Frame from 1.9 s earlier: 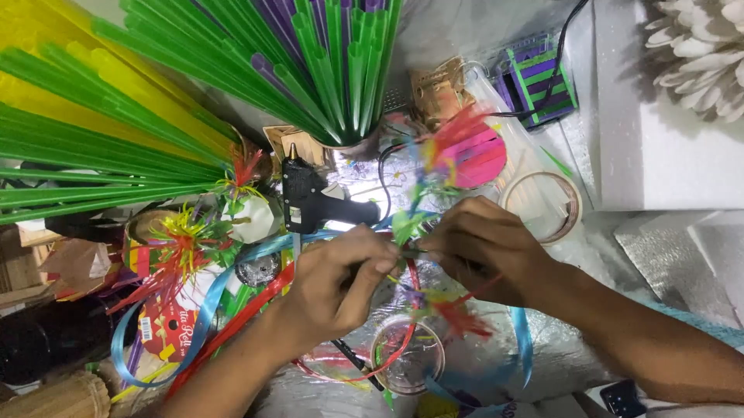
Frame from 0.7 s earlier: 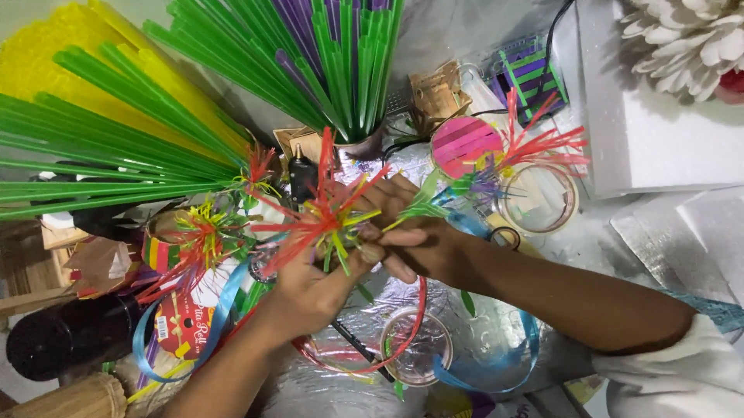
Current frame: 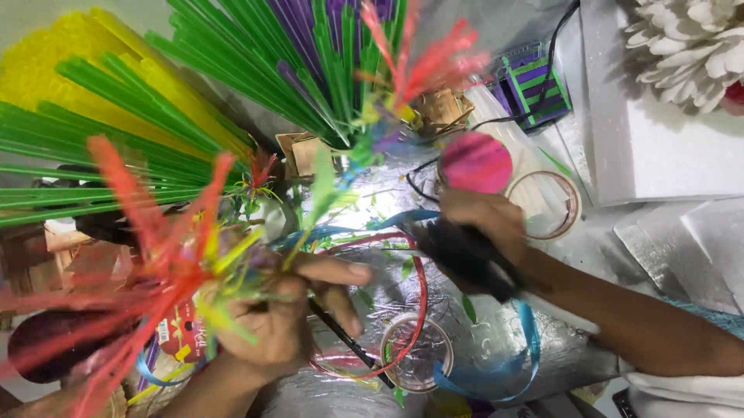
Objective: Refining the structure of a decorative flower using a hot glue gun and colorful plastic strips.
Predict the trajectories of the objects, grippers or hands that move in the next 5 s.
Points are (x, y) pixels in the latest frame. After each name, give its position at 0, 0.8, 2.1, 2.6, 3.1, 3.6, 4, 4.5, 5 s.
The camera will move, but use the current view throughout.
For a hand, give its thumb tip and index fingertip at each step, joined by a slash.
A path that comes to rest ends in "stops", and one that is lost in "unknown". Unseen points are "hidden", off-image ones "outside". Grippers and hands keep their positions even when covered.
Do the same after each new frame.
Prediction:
red plastic flower sprig with green leaves: (279, 250) (381, 184) (395, 192) (394, 194) (394, 195) (384, 189) (287, 243) (268, 282) (300, 264)
black hot glue gun: (465, 258) (445, 266) (445, 247) (444, 247) (444, 247) (444, 252) (451, 283) (329, 202) (329, 200)
left hand: (294, 288)/(309, 298) (354, 228)/(346, 215) (359, 232)/(356, 227) (361, 236)/(358, 231) (362, 237)/(358, 233) (355, 235)/(349, 228) (279, 284)/(245, 269) (254, 306)/(228, 294) (301, 296)/(255, 222)
right hand: (443, 215)/(440, 238) (422, 264)/(425, 250) (421, 251)/(429, 247) (418, 246)/(433, 249) (419, 251)/(435, 254) (422, 252)/(429, 247) (439, 252)/(429, 252) (386, 244)/(395, 246) (375, 240)/(370, 224)

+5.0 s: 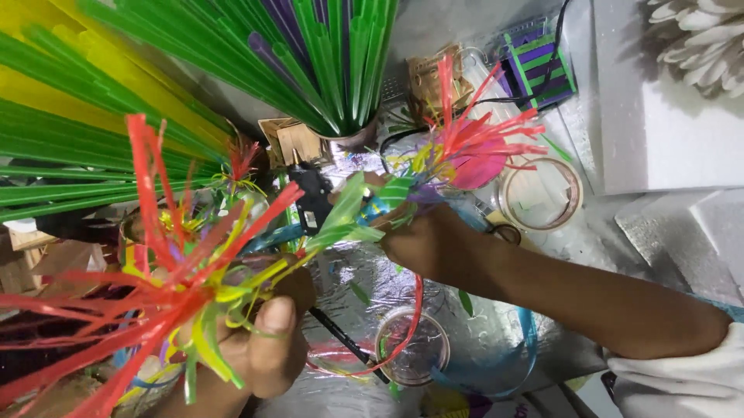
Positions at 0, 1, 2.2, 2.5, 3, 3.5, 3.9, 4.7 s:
red plastic flower sprig with green leaves: (285, 265) (306, 253) (385, 201) (388, 198) (391, 197) stops
black hot glue gun: (314, 195) (296, 176) stops
small green plastic leaf: (398, 262) (398, 262) (383, 261) (378, 260) (389, 230) hidden hidden hidden
left hand: (287, 300)/(234, 220) (275, 268)/(293, 304) (348, 253)/(330, 248) (355, 254)/(339, 250) (365, 253)/(350, 246) (369, 250)/(356, 241) (371, 249)/(360, 236) (372, 243)/(360, 238)
right hand: (366, 234)/(360, 217) (393, 225)/(357, 196) (418, 284)/(416, 297) (410, 270)/(393, 258) (409, 235)/(406, 225) (405, 220)/(409, 214) (404, 218)/(401, 209) (391, 228)/(406, 223)

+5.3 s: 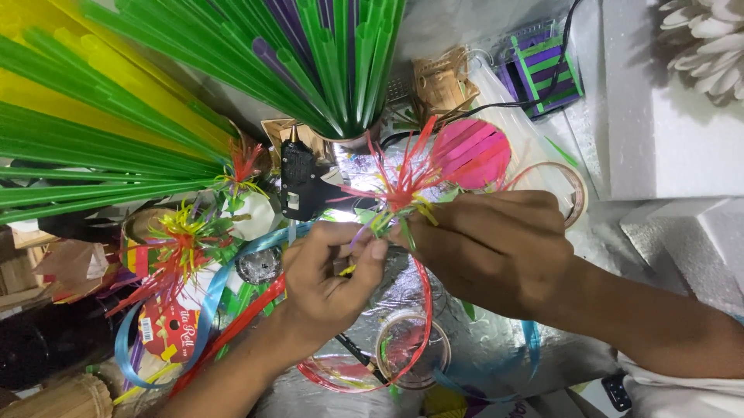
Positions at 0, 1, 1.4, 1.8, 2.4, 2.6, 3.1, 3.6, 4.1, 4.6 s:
left hand: (378, 248)/(365, 242) (381, 249)/(366, 244) (376, 247)/(365, 240) (379, 249)/(368, 237) (375, 248)/(366, 244) (375, 248)/(365, 246) (377, 248)/(367, 246) (381, 248)/(370, 240) (371, 241)/(360, 235) (377, 243)/(367, 225)
right hand: (412, 222)/(415, 234) (424, 237)/(413, 239) (416, 244)/(416, 236) (405, 224)/(409, 220) (413, 238)/(422, 243) (411, 250)/(415, 241) (395, 236)/(417, 236) (396, 237)/(422, 231) (410, 243)/(416, 230) (411, 239)/(413, 237)

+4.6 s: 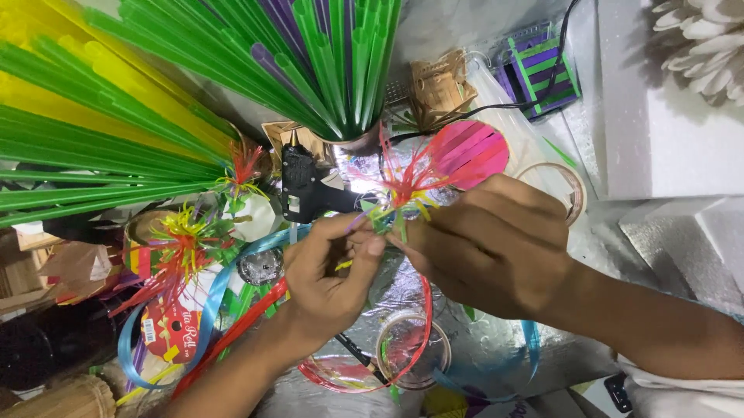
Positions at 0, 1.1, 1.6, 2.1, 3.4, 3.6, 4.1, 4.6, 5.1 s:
red plastic flower sprig with green leaves: (401, 200) (392, 196) (409, 214) (405, 275) (416, 255) (426, 255) (440, 249) stops
left hand: (376, 243)/(366, 226) (371, 240)/(362, 226) (366, 233)/(365, 225) (379, 244)/(389, 241) (397, 237)/(401, 235) (399, 239)/(401, 222) (403, 246)/(416, 213) (410, 248)/(409, 226) (412, 241)/(408, 222)
right hand: (409, 239)/(411, 237) (423, 241)/(417, 233) (416, 373)/(396, 360) (430, 270)/(417, 261) (448, 245)/(432, 241) (449, 251)/(433, 243) (454, 260)/(431, 242) (467, 269)/(432, 249) (459, 252)/(427, 241)

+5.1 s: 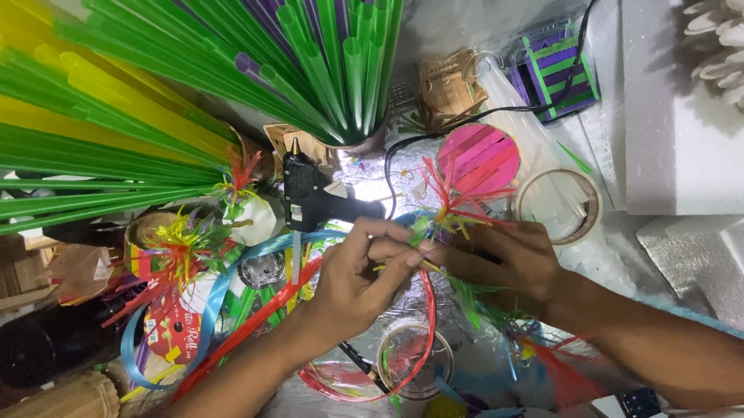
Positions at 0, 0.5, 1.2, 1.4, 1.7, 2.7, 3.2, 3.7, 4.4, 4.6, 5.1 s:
red plastic flower sprig with green leaves: (448, 262) (449, 262) (433, 251) (445, 269) (449, 271) (399, 245) (394, 223) (348, 162) (357, 150) (357, 150) (350, 148)
left hand: (414, 252)/(410, 232) (413, 255)/(414, 244) (392, 249)/(397, 239) (408, 251)/(413, 243) (422, 262)/(423, 249) (414, 254)/(421, 247) (406, 249)/(396, 228) (400, 267)/(400, 273) (347, 272)/(335, 288) (336, 284)/(323, 298) (340, 304)/(332, 319)
right hand: (464, 265)/(430, 253) (468, 273)/(431, 250) (450, 279)/(431, 247) (450, 256)/(438, 241) (444, 277)/(438, 280) (418, 255)/(451, 275) (424, 240)/(443, 257) (379, 156)/(371, 139) (380, 147)/(377, 134) (387, 145)/(380, 129) (381, 143)/(381, 132)

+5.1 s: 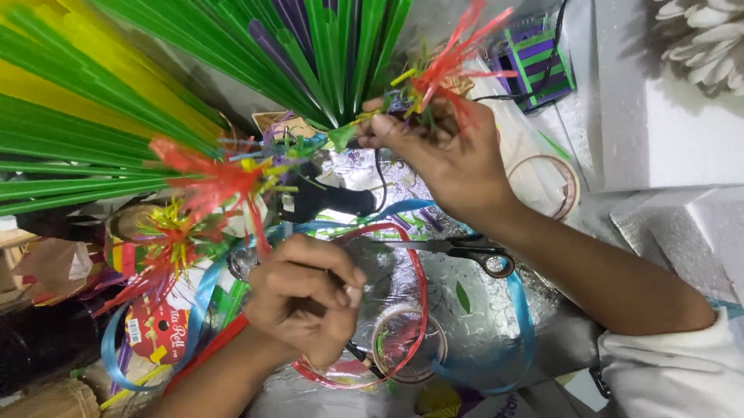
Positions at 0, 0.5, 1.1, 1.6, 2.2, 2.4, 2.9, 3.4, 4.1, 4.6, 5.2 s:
red plastic flower sprig with green leaves: (349, 130) (337, 144) stops
small green plastic leaf: (463, 297) (463, 297) (463, 297) (446, 274) (426, 245) (426, 240) (433, 240) (425, 266) (423, 275) (381, 241) (350, 239)
left hand: (343, 283)/(336, 298) (455, 317)/(473, 306) (437, 293)/(445, 291) (438, 282)/(445, 295) (416, 248)/(411, 240) (406, 245)/(412, 231) (424, 252)/(427, 243) (414, 261)/(421, 269) (422, 283)/(418, 276) (379, 254)/(373, 245) (350, 245)/(347, 244)
right hand: (379, 124)/(378, 114) (363, 136)/(364, 137) (385, 182)/(402, 128) (422, 199)/(434, 134) (435, 235)/(424, 232) (444, 231)/(441, 222) (448, 242)/(448, 232) (442, 270)/(431, 269) (439, 282)/(427, 274) (447, 258)/(434, 242) (465, 257)/(433, 231)

